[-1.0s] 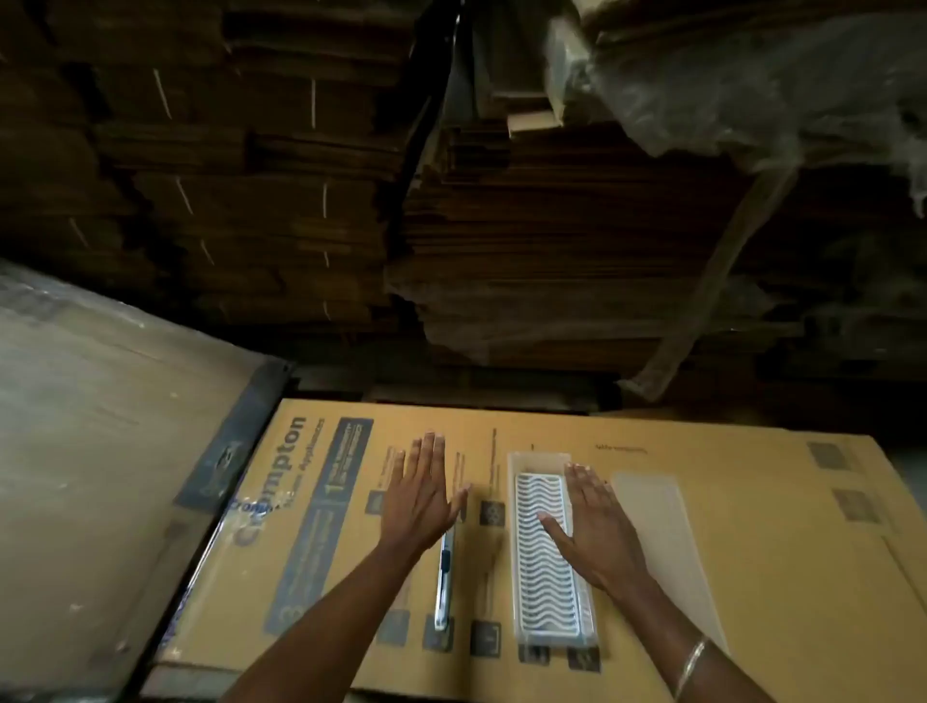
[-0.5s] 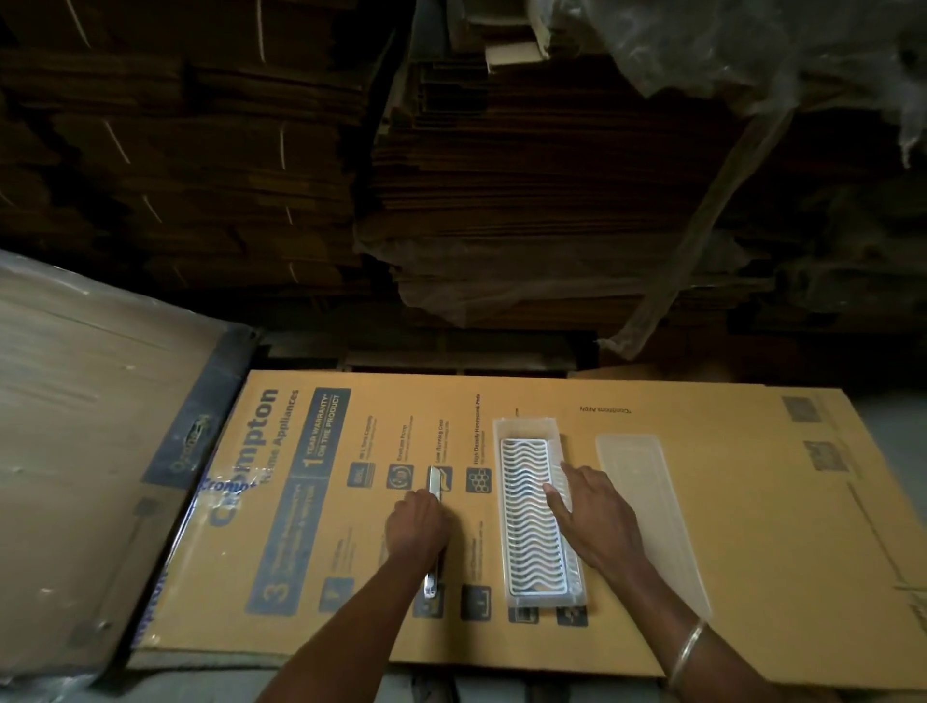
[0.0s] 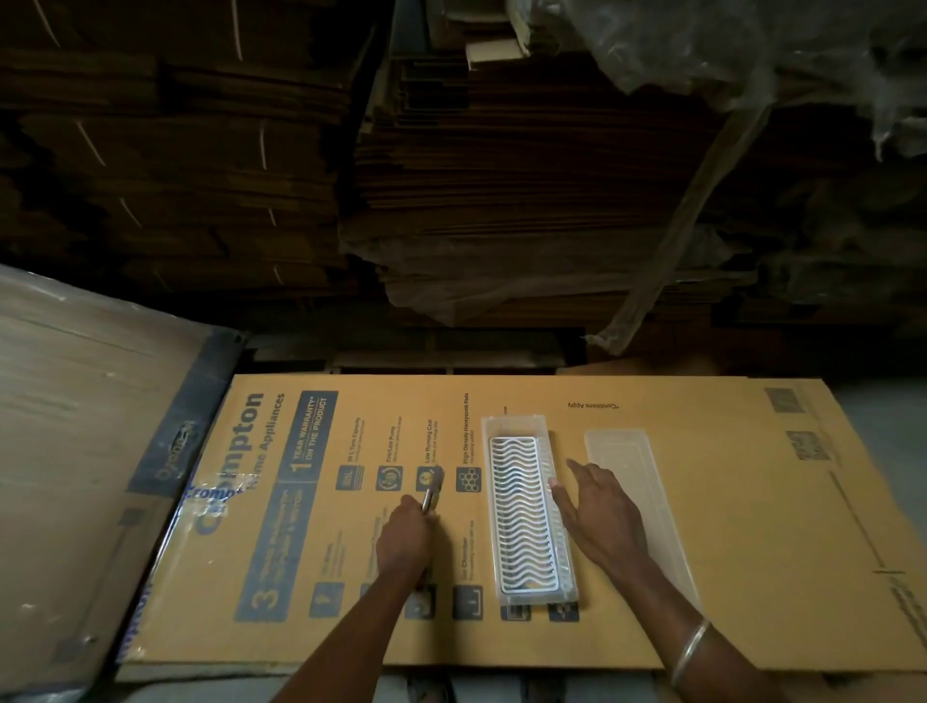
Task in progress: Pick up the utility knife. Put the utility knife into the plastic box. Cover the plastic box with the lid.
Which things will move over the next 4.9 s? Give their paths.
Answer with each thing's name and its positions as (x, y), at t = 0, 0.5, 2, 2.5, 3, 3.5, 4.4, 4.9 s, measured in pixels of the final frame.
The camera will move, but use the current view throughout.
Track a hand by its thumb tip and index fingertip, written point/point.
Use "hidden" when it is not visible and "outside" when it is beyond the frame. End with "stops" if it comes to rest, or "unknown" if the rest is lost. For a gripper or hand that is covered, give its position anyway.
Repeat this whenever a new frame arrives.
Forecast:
silver and black utility knife: (426, 525) (436, 478) (528, 500) (525, 510) stops
translucent plastic lid: (642, 517) (642, 517) (642, 517) (642, 517) (647, 512) (616, 499) (529, 504) (528, 504)
left hand: (429, 512)/(418, 515) (434, 463)/(432, 439) (527, 488)/(522, 489) (513, 480)/(517, 482) (523, 500)/(524, 493) (499, 481)/(487, 469) (513, 599)/(488, 574) (510, 597)/(491, 565)
right hand: (556, 480)/(572, 461) (566, 476)/(579, 456) (619, 483)/(625, 482) (625, 514)/(642, 497) (604, 535)/(650, 494) (575, 514)/(624, 465) (486, 525)/(536, 463) (512, 505)/(539, 462)

